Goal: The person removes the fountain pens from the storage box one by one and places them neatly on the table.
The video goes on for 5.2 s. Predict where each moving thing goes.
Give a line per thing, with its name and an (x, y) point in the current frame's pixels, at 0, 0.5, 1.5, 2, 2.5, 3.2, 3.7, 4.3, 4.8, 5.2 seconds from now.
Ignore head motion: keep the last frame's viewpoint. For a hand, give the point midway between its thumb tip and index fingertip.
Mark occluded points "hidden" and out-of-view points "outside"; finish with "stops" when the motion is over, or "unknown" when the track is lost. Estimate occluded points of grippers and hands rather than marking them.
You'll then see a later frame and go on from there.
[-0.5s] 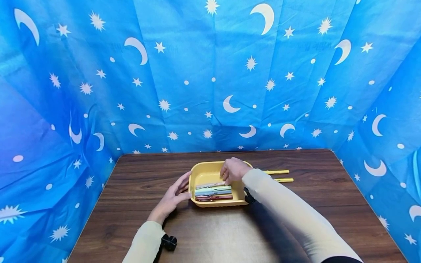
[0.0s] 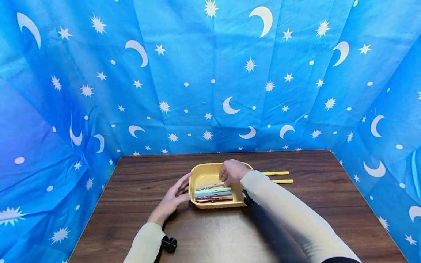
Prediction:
pale pink fountain pen: (213, 186) (213, 185) (214, 183) (214, 184) (215, 179) (229, 172) (242, 168) (259, 168) (279, 175) (283, 185)
right hand: (213, 181) (213, 182) (211, 182) (212, 182) (213, 178) (228, 171) (240, 168) (256, 169) (274, 175) (278, 184)

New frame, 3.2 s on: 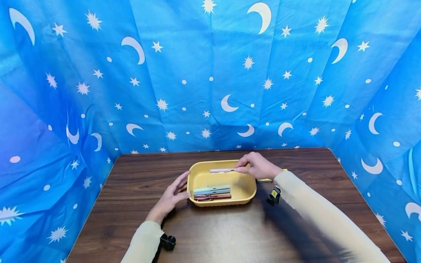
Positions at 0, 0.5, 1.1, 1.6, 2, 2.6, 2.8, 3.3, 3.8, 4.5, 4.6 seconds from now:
pale pink fountain pen: (228, 170) (241, 167) (257, 166) (277, 173) (281, 183) (278, 189) stops
right hand: (226, 169) (238, 166) (254, 167) (273, 173) (276, 182) (273, 187) stops

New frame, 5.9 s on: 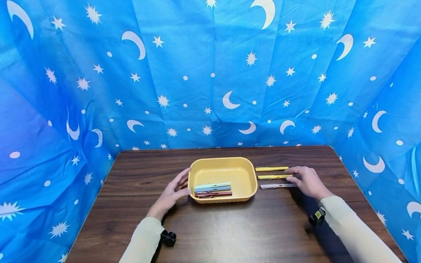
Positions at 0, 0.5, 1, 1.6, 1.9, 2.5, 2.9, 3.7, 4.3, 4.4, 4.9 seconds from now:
right hand: (275, 174) (265, 165) (245, 158) (219, 155) (212, 157) (206, 165) (210, 175) (212, 179) stops

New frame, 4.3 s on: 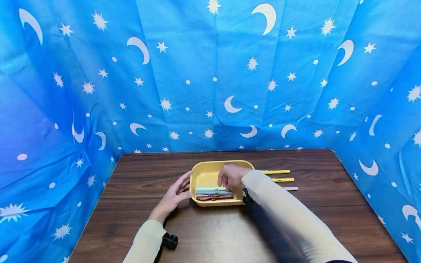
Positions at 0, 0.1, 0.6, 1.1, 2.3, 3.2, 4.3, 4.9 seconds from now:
mint green fountain pen: (214, 188) (215, 189) (215, 186) (214, 187) (221, 176) (240, 170) (270, 178) (284, 190)
right hand: (214, 187) (214, 186) (214, 185) (212, 184) (219, 174) (237, 170) (266, 179) (280, 189)

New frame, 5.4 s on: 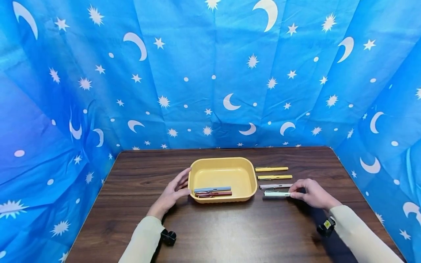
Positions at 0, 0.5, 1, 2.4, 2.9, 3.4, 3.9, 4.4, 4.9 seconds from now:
mint green fountain pen: (283, 194) (284, 194) (282, 195) (281, 195) (279, 194) (271, 194) stops
right hand: (278, 193) (277, 195) (276, 194) (275, 193) (276, 192) (277, 186) (266, 173) (248, 164) (232, 158)

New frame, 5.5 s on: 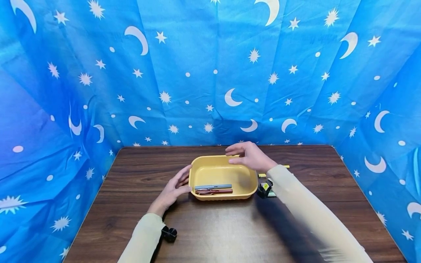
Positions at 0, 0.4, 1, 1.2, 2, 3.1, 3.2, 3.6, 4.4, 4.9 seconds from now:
right hand: (218, 156) (212, 158) (207, 164) (208, 166) (211, 176) (213, 183) stops

